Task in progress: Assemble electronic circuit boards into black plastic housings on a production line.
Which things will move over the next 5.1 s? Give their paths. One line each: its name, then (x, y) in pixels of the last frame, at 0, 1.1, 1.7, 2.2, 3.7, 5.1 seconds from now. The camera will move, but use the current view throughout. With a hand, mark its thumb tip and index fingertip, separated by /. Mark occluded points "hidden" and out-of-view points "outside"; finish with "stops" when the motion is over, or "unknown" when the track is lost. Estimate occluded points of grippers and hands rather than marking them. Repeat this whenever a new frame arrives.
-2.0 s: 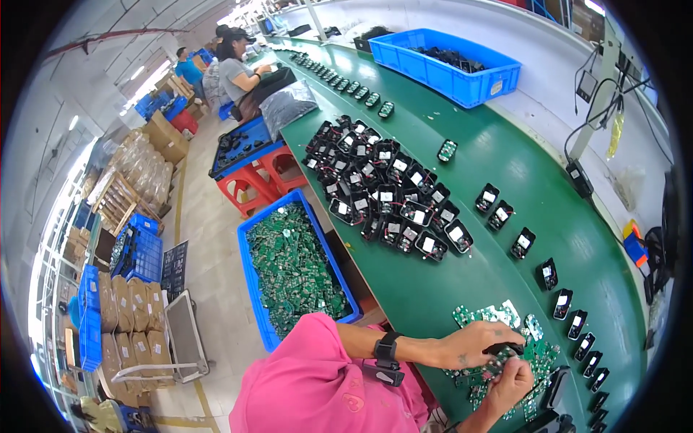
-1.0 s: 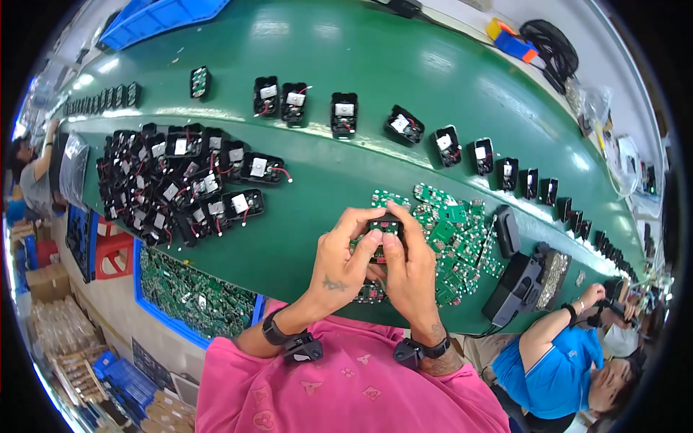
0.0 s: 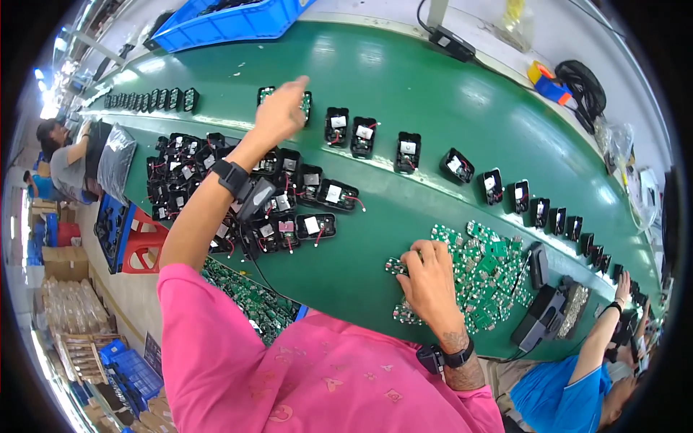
black plastic housing: (304, 106) (283, 102) stops
green circuit board: (304, 105) (282, 101) stops
black plastic housing: (337, 127) (380, 222) (396, 241) (398, 240) (419, 248) (416, 252)
green circuit board: hidden (433, 277) (403, 291) (429, 252) (424, 251) (421, 270)
left hand: (303, 112)/(310, 79) (385, 219)/(391, 181) (406, 259)/(404, 233) (407, 261)/(409, 254) (411, 267)/(416, 223) (399, 280)/(434, 244)
right hand: (404, 277)/(407, 261) (429, 276)/(444, 246) (409, 297)/(416, 272) (432, 256)/(439, 233) (418, 262)/(419, 255) (425, 283)/(430, 287)

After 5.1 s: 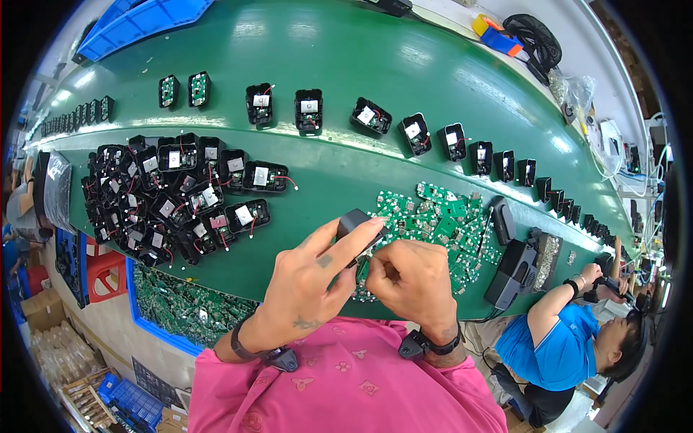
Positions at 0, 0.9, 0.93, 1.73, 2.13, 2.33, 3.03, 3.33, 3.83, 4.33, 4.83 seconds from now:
black plastic housing: (358, 231) (354, 228) (353, 229) (295, 229) (271, 272) (268, 279) (283, 285) (281, 274) (280, 277) (266, 230) (214, 93)
green circuit board: (369, 249) (365, 248) (365, 249) (325, 256) (307, 259) (300, 265) (293, 287) (283, 270) (273, 248) (263, 225) (213, 93)
left hand: (346, 264)/(378, 218) (342, 265)/(377, 219) (342, 266)/(377, 221) (341, 245)/(352, 198) (323, 244)/(325, 193) (318, 238)/(316, 195) (319, 237)/(313, 195) (311, 238)/(307, 210) (302, 227)/(303, 203) (282, 213)/(268, 181) (272, 236)/(277, 222)
right hand: (378, 261)/(383, 265) (375, 260)/(382, 265) (375, 261)/(383, 266) (376, 235)/(377, 235) (363, 205)/(368, 202) (355, 208)/(363, 214) (331, 224)/(351, 224) (328, 208)/(349, 208) (317, 212)/(313, 184) (308, 198)/(301, 169) (224, 81)/(234, 69)

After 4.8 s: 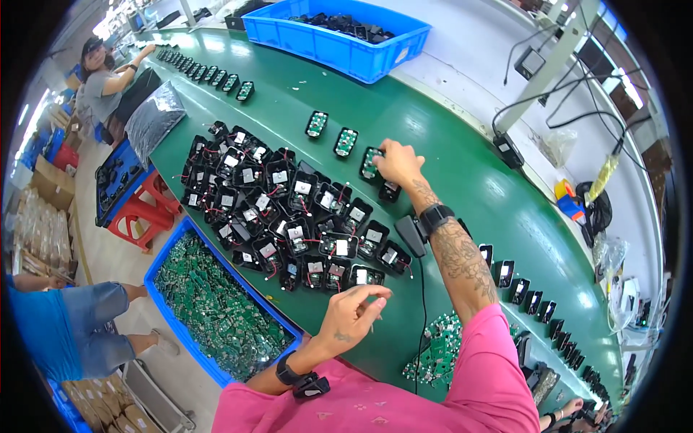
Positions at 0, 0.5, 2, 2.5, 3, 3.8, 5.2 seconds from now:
black plastic housing: (390, 191) (401, 192) (402, 330) (407, 339) (407, 343) (428, 336) (447, 340)
green circuit board: hidden hidden (436, 360) (422, 336) (437, 342) (422, 340) (438, 351)
left hand: (381, 303)/(387, 294) (385, 303)/(387, 284) (409, 342)/(417, 317) (415, 349)/(419, 324) (416, 340)/(421, 333) (422, 346)/(434, 317) (428, 352)/(447, 330)
right hand: (377, 157)/(385, 151) (400, 216)/(407, 177) (437, 362)/(436, 346) (424, 346)/(425, 345) (447, 346)/(438, 351) (429, 347)/(431, 346) (437, 361)/(441, 363)

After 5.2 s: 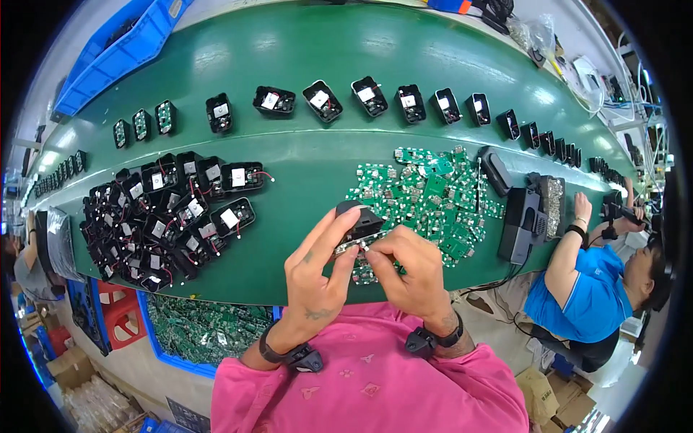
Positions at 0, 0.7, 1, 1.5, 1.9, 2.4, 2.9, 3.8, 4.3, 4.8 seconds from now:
black plastic housing: (360, 222) (370, 222) (387, 228) (384, 231) (380, 225) (387, 238) (429, 241) (446, 177) (169, 109) (184, 100)
green circuit board: (360, 241) (384, 236) (402, 245) (392, 259) (400, 247) (389, 235) hidden hidden (170, 108) (183, 98)
black plastic housing: (219, 113) (219, 113) (219, 113) (219, 113) (219, 113) (219, 113) (219, 113) (219, 113) (219, 113) (205, 106)
left hand: (350, 249)/(348, 211) (320, 227)/(313, 193) (338, 239)/(326, 193) (333, 233)/(319, 198) (318, 234)/(315, 194) (321, 226)/(317, 206) (326, 222)/(319, 194) (361, 200)/(368, 175) (166, 114)/(171, 102) (180, 142)/(198, 98)
right hand: (371, 253)/(375, 253) (344, 236)/(351, 234) (354, 233)/(357, 233) (341, 248)/(349, 254) (352, 234)/(361, 246) (344, 232)/(349, 198) (357, 234)/(370, 198) (380, 217)/(394, 176) (403, 213)/(400, 193) (390, 216)/(396, 195)

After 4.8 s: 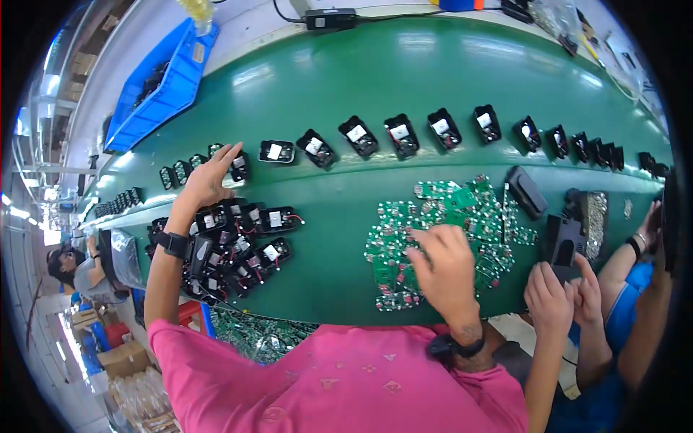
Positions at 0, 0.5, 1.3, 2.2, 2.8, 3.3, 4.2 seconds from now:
black plastic housing: (238, 166) (227, 157) (382, 234) (410, 242) (408, 238) (421, 245) (416, 249)
green circuit board: hidden hidden (434, 248) (407, 253) (409, 257) (414, 261) (426, 263)
left hand: (230, 184)/(239, 144) (222, 168)/(220, 130) (395, 255)/(399, 253) (414, 270)/(405, 215) (406, 259)/(399, 214) (409, 270)/(423, 231) (407, 272)/(432, 246)
right hand: (413, 254)/(417, 234) (391, 247)/(388, 230) (442, 253)/(439, 236) (418, 261)/(420, 247) (424, 265)/(430, 264) (427, 275)/(432, 275) (424, 277)/(430, 279)

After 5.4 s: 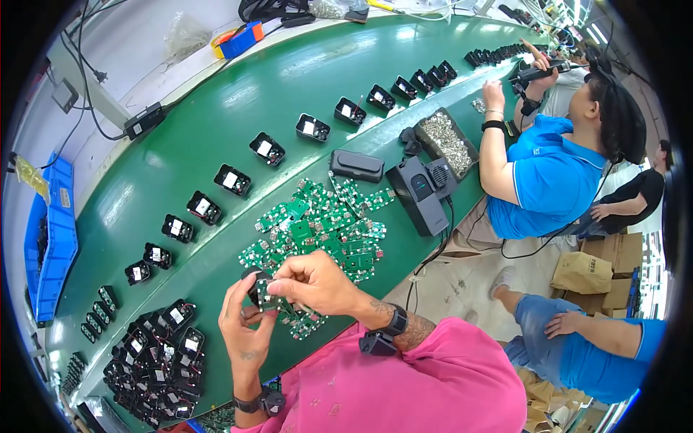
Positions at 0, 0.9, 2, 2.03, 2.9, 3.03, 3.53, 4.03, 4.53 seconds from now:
black plastic housing: (258, 288) (237, 298) (119, 292) (120, 289) (103, 302) stops
green circuit board: (267, 294) (245, 292) (122, 287) (123, 285) (104, 300) stops
black plastic housing: (137, 273) (137, 273) (137, 273) (137, 273) (121, 280) (122, 291) (214, 296) (238, 292) (263, 290)
green circuit board: hidden hidden hidden hidden (279, 298) (264, 293) (278, 288) (266, 317) (272, 310)
left hand: (270, 311)/(246, 276) (245, 305)/(233, 278) (114, 289)/(113, 290) (116, 287)/(113, 288) (129, 285)/(115, 266) (132, 308)/(106, 277) (217, 317)/(214, 301) (237, 293)/(236, 274) (266, 300)/(265, 291)
right hand: (270, 291)/(274, 295) (254, 293)/(265, 288) (224, 303)/(215, 284) (230, 300)/(220, 281) (276, 303)/(274, 287) (266, 291)/(263, 277) (283, 281)/(282, 282) (270, 314)/(267, 307) (276, 306)/(275, 304)

